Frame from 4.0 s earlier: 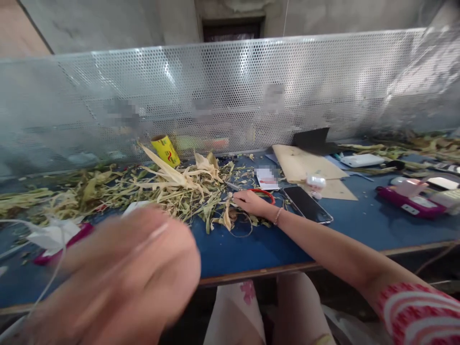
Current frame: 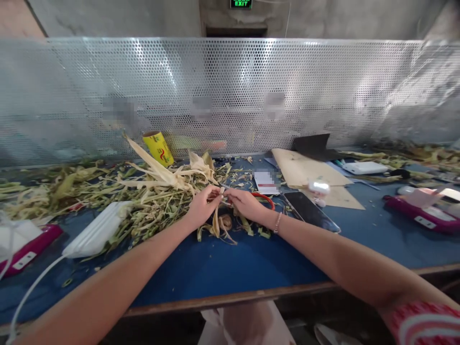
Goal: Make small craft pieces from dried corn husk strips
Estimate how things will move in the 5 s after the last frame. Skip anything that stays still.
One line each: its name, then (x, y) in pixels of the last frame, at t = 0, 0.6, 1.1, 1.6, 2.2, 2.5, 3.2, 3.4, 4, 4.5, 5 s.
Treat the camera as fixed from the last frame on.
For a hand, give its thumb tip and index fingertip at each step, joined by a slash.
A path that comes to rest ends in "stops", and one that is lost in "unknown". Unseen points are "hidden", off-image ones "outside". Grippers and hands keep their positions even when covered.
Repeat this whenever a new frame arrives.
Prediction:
pale dried corn husk strip: (216, 216) (217, 223) (216, 227) (230, 227) (230, 225) (227, 225) (227, 224) (235, 223) (217, 209) (208, 205) (203, 205)
red and yellow handled scissors: (256, 197) (256, 197) (256, 197) (256, 197) (256, 197) (256, 197) (256, 197) (256, 197) (243, 199) (241, 198) (242, 194)
brown jute twine: (227, 230) (226, 238) (224, 247) (241, 234) (229, 237) (228, 239) (232, 239) (234, 245) (238, 253) stops
left hand: (222, 198)/(221, 194) (224, 199)/(223, 197) (224, 202)/(218, 208) (225, 201)/(217, 210) (221, 198)/(217, 207) (223, 196)/(218, 206) (228, 198)/(220, 207) (225, 195)/(219, 204) (218, 191)/(215, 191) (211, 188)/(211, 188) (208, 189)/(210, 184)
right hand: (231, 198)/(221, 199) (228, 199)/(228, 204) (226, 202)/(229, 209) (227, 200)/(231, 209) (226, 201)/(227, 209) (227, 200)/(226, 207) (229, 202)/(234, 207) (228, 199)/(232, 206) (248, 202)/(250, 200) (250, 208)/(250, 198) (251, 203)/(249, 193)

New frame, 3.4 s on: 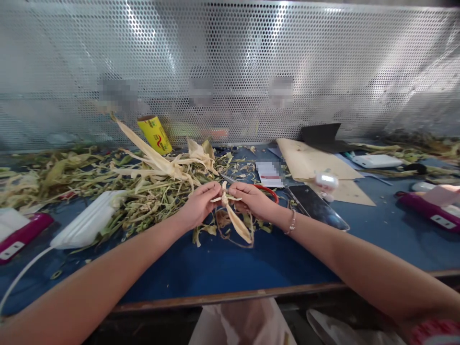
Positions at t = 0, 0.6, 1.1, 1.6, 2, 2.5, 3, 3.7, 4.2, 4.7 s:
pale dried corn husk strip: (235, 218) (216, 202) (206, 197) (201, 197) (196, 195) (193, 194) (196, 193) (213, 200) (219, 201) (223, 200)
red and yellow handled scissors: (256, 190) (244, 191) (242, 190) (244, 185) (243, 188) (262, 194) stops
left hand: (225, 187)/(218, 196) (218, 183)/(214, 182) (210, 178)/(210, 178) (206, 179)/(208, 174) (206, 178)/(204, 175) (202, 178)/(198, 172) (203, 178)/(199, 176) (213, 183)/(207, 181) (216, 185)/(211, 180) (218, 186)/(212, 183)
right hand: (229, 191)/(232, 199) (249, 194)/(252, 192) (252, 201)/(252, 190) (253, 196)/(251, 185) (253, 196)/(245, 183) (211, 204)/(208, 205) (222, 182)/(220, 185) (220, 180)/(215, 180) stops

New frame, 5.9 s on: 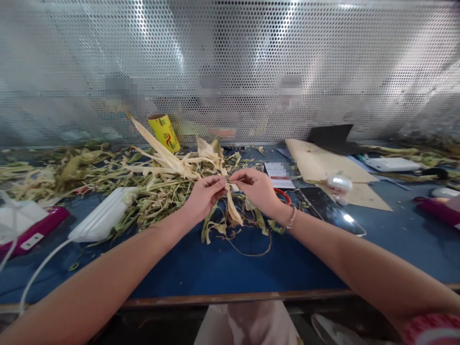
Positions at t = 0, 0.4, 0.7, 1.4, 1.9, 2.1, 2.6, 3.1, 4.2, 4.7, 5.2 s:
pale dried corn husk strip: (231, 203) (233, 203) (228, 194) (215, 195) (216, 194) (216, 195) (222, 203) (229, 210) hidden hidden hidden
red and yellow handled scissors: (277, 194) (277, 194) (277, 194) (253, 190) (256, 191) (256, 191) (262, 164) (251, 176) (244, 183) stops
left hand: (229, 181)/(227, 182) (228, 180)/(220, 182) (220, 175)/(214, 178) (217, 174)/(209, 175) (218, 174)/(215, 173) (218, 174)/(214, 173) (228, 180)/(225, 179) (240, 191)/(237, 188) (208, 175)/(209, 172) stops
right hand: (234, 182)/(231, 181) (233, 182)/(230, 181) (242, 184)/(237, 184) (256, 204)/(258, 197) (268, 200)/(264, 191) (267, 200)/(264, 191) (247, 180)/(259, 159) (238, 193)/(247, 170) (249, 193)/(249, 175) (250, 193)/(246, 176) (250, 195)/(247, 179)

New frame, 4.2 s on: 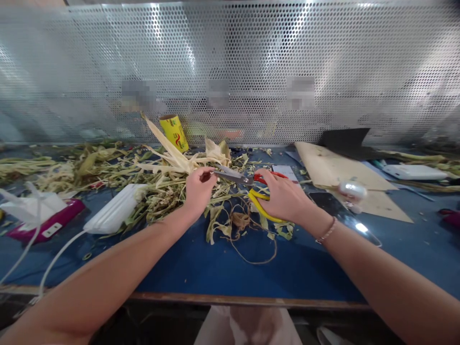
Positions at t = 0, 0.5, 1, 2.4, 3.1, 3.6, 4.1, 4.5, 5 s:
red and yellow handled scissors: (252, 184) (251, 186) (251, 186) (261, 180) (262, 178) (257, 183) (259, 182) (267, 178) (261, 183)
right hand: (257, 195)/(257, 176) (257, 195)/(254, 178) (257, 197)/(254, 180) (261, 184)/(260, 175) (263, 188)/(263, 168) (262, 192)/(257, 170) (262, 190)/(259, 170) (266, 184)/(265, 171) (257, 191)/(259, 176)

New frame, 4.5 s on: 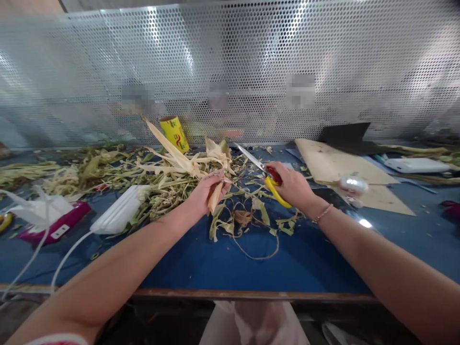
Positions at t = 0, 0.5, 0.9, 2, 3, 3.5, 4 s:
red and yellow handled scissors: (267, 174) (261, 180) (258, 184) (258, 186) (258, 187) (259, 188) (264, 179)
right hand: (266, 181)/(265, 168) (258, 188)/(259, 174) (255, 194)/(255, 182) (256, 194)/(256, 184) (254, 194)/(255, 187) (254, 194)/(258, 190) (259, 185)/(263, 179)

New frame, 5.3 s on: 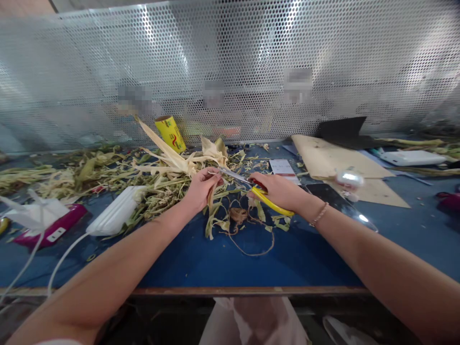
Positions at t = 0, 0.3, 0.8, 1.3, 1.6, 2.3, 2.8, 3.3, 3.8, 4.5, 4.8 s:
pale dried corn husk strip: (211, 194) (211, 194) (212, 194) (216, 197) (223, 203) (221, 208) (223, 207) (224, 204) stops
red and yellow handled scissors: (252, 186) (253, 186) (257, 181) (281, 191) stops
left hand: (224, 175)/(219, 174) (224, 175)/(219, 174) (225, 175)/(220, 174) (230, 178)/(225, 178) (236, 187)/(232, 185) (238, 191)/(238, 187) (239, 190)/(243, 183) (237, 184)/(238, 182) (239, 186)/(239, 184) (239, 190)/(240, 184) (237, 189)/(238, 183)
right hand: (249, 194)/(251, 184) (249, 193)/(251, 185) (251, 186)/(259, 182) (248, 184)/(244, 181) (239, 190)/(242, 191) (239, 193)/(233, 185) (237, 195)/(236, 191) (237, 191)/(236, 185) (238, 191)/(236, 185) (241, 184)/(237, 184) (243, 182)/(245, 186)

